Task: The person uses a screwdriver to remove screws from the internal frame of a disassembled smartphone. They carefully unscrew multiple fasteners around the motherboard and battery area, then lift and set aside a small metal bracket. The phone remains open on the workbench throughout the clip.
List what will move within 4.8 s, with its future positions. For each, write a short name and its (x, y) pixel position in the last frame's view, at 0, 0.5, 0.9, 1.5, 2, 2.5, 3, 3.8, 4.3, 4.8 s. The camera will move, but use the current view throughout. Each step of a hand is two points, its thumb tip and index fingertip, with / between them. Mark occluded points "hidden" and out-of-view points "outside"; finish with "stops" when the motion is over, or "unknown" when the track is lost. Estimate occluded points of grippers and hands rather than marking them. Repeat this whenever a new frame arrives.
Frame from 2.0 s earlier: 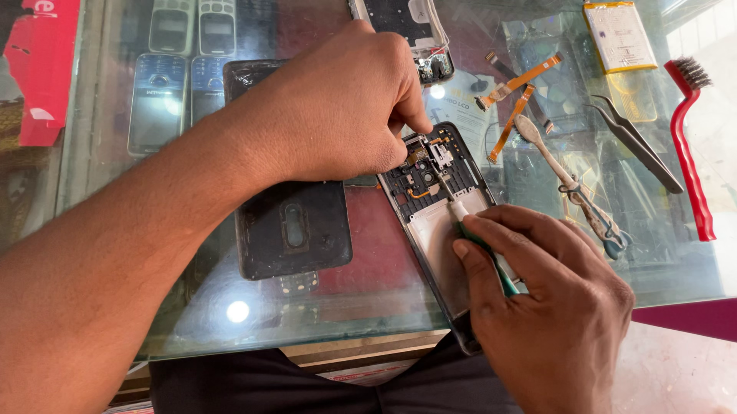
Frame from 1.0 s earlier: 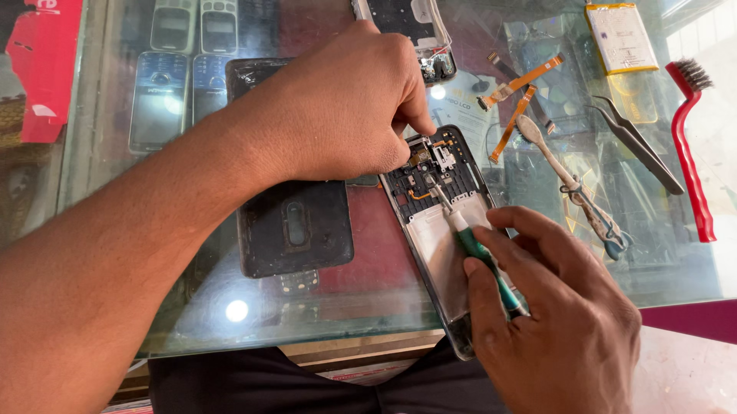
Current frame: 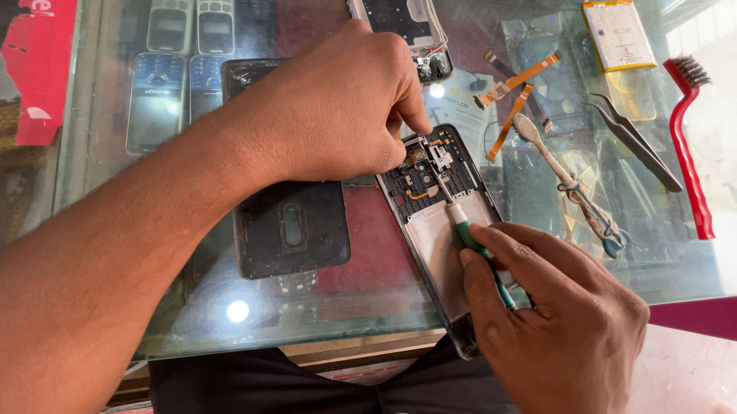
green and white screwdriver: (465, 232) (461, 235) (475, 240) (511, 271) (528, 299) (511, 295) (513, 299) (481, 255) (462, 242) (462, 240)
left hand: (378, 139)/(417, 129) (382, 140)/(417, 130) (383, 140)/(427, 129) (476, 203)/(483, 198) (506, 156)/(506, 161) (464, 212)/(471, 212) (485, 209)/(496, 200) (420, 125)/(417, 117) (393, 132)/(413, 129) (392, 135)/(417, 132)
right hand: (474, 249)/(481, 227) (466, 251)/(474, 226) (480, 252)/(492, 227) (510, 285)/(541, 263) (536, 324)/(570, 297) (523, 319)/(552, 288) (532, 315)/(553, 290) (493, 286)/(507, 259) (476, 260)/(489, 237) (478, 260)/(489, 235)

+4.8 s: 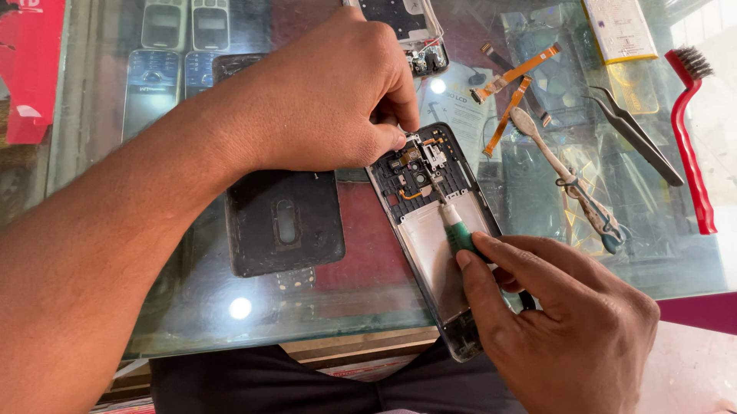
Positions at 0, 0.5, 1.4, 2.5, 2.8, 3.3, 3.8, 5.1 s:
left hand: (387, 129)/(413, 126) (393, 133)/(415, 127) (396, 129)/(415, 121) (399, 138)/(415, 129) (398, 139)/(415, 129) (398, 143)/(417, 130) (396, 140)/(419, 130) (409, 136)/(426, 130)
right hand: (474, 255)/(485, 229) (465, 258)/(476, 235) (464, 261)/(463, 241) (455, 256)/(461, 241) (447, 257)/(454, 239) (453, 265)/(455, 241) (454, 267)/(456, 242) (458, 264)/(456, 245)

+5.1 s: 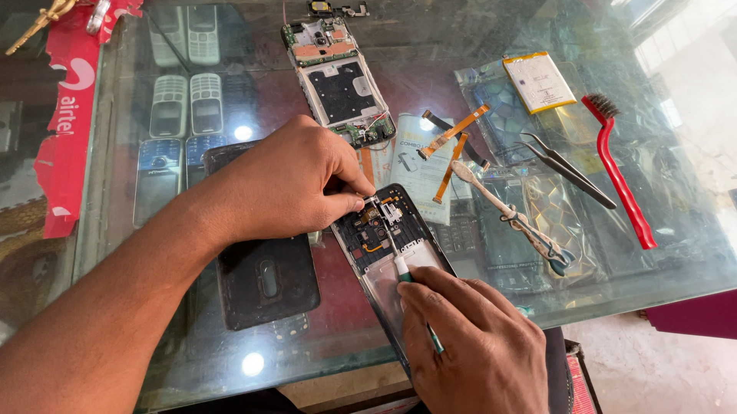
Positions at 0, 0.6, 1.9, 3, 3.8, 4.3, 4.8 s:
left hand: (360, 202)/(375, 195) (354, 206)/(368, 197) (351, 209)/(365, 201) stops

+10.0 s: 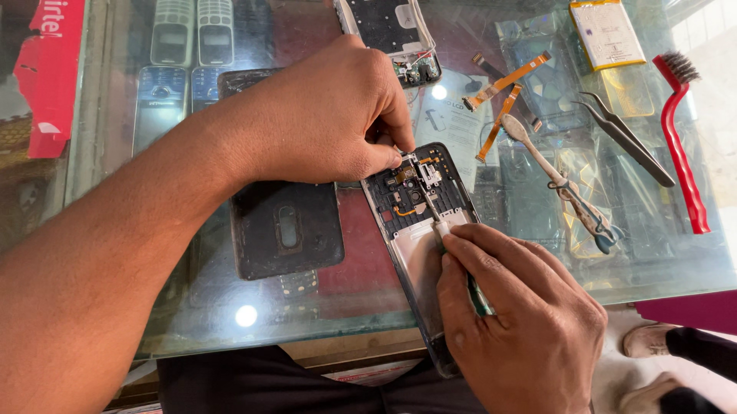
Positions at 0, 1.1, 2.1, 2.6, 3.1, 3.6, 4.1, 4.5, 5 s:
green and white screwdriver: (448, 245) (441, 249) (445, 249) (441, 251) (437, 252) (441, 252) (443, 250) (440, 251) (456, 259)
right hand: (452, 256)/(455, 239) (434, 267)/(438, 239) (444, 266)/(444, 247) (441, 272)/(444, 247) (436, 271)/(444, 251) (442, 270)/(446, 251) (446, 267)/(447, 251) (449, 274)/(440, 253) (463, 277)/(461, 257)

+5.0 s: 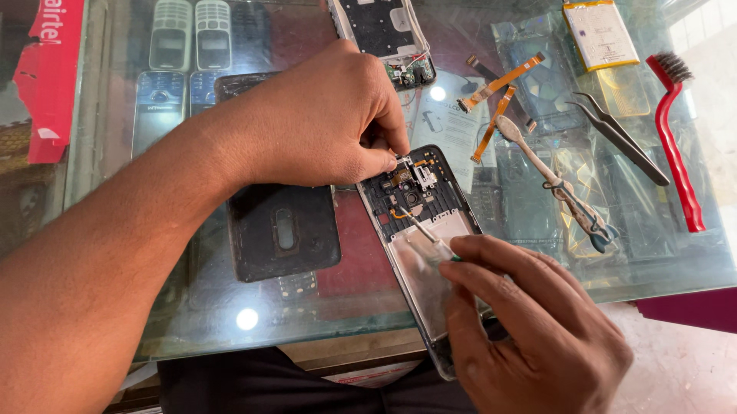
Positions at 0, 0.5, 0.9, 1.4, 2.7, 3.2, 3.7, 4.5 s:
green and white screwdriver: (454, 258) (524, 263) (649, 240) (480, 253) (451, 249) stops
right hand: (461, 275)/(458, 255) (519, 286)/(542, 280) (662, 275)/(672, 214) (488, 271)/(494, 249) (467, 267)/(468, 246) (461, 267)/(472, 244) (458, 269)/(471, 245) (455, 269)/(473, 250)

